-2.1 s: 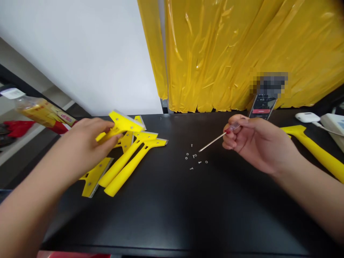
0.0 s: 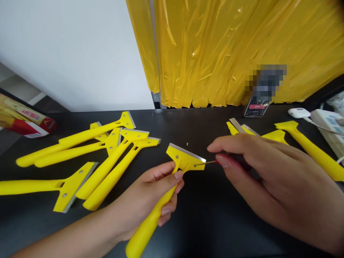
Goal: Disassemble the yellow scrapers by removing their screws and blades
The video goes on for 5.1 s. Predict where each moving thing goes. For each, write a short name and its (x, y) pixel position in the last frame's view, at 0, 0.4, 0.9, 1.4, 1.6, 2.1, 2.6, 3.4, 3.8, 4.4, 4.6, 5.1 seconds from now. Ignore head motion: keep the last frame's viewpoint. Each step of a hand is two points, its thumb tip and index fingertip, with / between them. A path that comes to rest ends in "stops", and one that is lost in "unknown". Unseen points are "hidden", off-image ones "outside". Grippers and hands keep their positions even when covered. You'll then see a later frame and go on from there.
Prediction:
small screwdriver with red and purple handle: (226, 160) (213, 151) (213, 153) (211, 148) (209, 149) (211, 149) (213, 149) (204, 154) (205, 155) (206, 157) (205, 159) (202, 154)
yellow scraper: (162, 202) (160, 197) (160, 195) (159, 195) (159, 195) (159, 195) (159, 198) (159, 201) (161, 208) (160, 204) stops
yellow clamp plate with metal blade: (186, 157) (183, 154) (182, 152) (181, 152) (180, 152) (181, 152) (183, 154) (184, 156) (188, 165) (187, 160) stops
left hand: (186, 169)/(180, 183) (182, 166)/(177, 175) (181, 163)/(176, 172) (180, 164)/(175, 173) (180, 163)/(176, 171) (180, 165)/(175, 174) (182, 167)/(177, 175) (185, 170)/(178, 181) (190, 178)/(180, 189) (188, 174)/(181, 183) stops
right hand: (224, 161)/(212, 158) (207, 146)/(194, 137) (210, 155)/(194, 145) (210, 152)/(195, 144) (212, 152)/(196, 145) (215, 153)/(199, 146) (217, 150)/(207, 148) (210, 156)/(204, 165) (213, 169)/(196, 177) (205, 159)/(191, 149) (207, 156)/(194, 149) (203, 158)/(185, 148)

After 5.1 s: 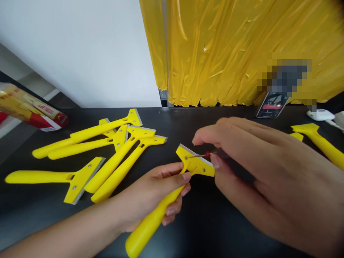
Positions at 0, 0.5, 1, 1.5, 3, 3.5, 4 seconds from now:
small screwdriver with red and purple handle: (213, 155) (214, 151) (213, 151) (239, 143) hidden (239, 155) (239, 155)
yellow scraper: (166, 203) (166, 203) (165, 202) (161, 197) (172, 170) (169, 165) (175, 167)
yellow clamp plate with metal blade: (196, 160) (195, 159) (194, 158) (188, 153) (201, 158) (258, 128) (242, 133)
left hand: (196, 174)/(187, 182) (195, 174)/(187, 183) (193, 172)/(185, 180) (183, 165)/(179, 173) (179, 173)/(185, 157) (164, 173)/(191, 163) (176, 173)/(186, 150)
right hand: (215, 159)/(195, 147) (214, 152)/(200, 140) (220, 153)/(201, 144) (241, 143)/(238, 143) (202, 160)/(209, 164) (261, 124)/(269, 136) (200, 173)/(206, 179)

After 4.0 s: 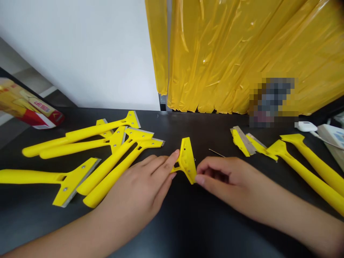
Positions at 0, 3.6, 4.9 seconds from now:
small screwdriver with red and purple handle: (219, 154) (241, 147) hidden
yellow scraper: (172, 171) hidden (280, 145)
yellow scraper: (112, 159) (153, 200) (153, 201)
left hand: (173, 176)/(183, 155) (183, 174)/(173, 185) (184, 174)/(173, 184)
right hand: (196, 177)/(202, 184) (255, 133)/(244, 143) unknown

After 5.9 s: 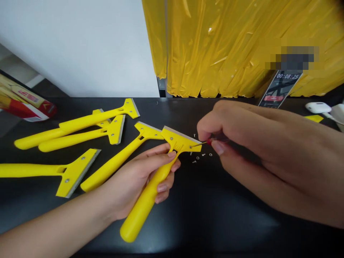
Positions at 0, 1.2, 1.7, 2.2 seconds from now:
small screwdriver with red and purple handle: (212, 141) (223, 139) (216, 135) (206, 137)
yellow scraper: (155, 183) (158, 189) (156, 187) (155, 192)
left hand: (179, 154)/(175, 160) (182, 156)/(181, 167) (180, 154)/(179, 163) (184, 160)/(178, 172)
right hand: (214, 143)/(205, 142) (224, 137)/(210, 128) (222, 135)/(209, 130) (213, 139)/(203, 140)

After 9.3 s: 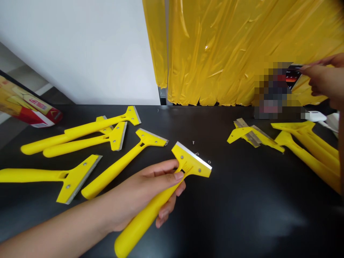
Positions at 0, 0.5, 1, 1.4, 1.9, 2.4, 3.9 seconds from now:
small screwdriver with red and purple handle: hidden hidden (247, 109) (209, 142) (204, 149) (203, 148) (204, 153)

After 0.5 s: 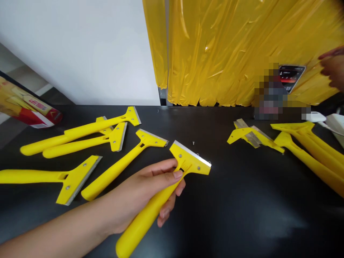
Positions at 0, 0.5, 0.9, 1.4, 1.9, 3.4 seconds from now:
small screwdriver with red and purple handle: hidden (248, 110) (210, 144) (205, 150) (203, 150) (205, 155)

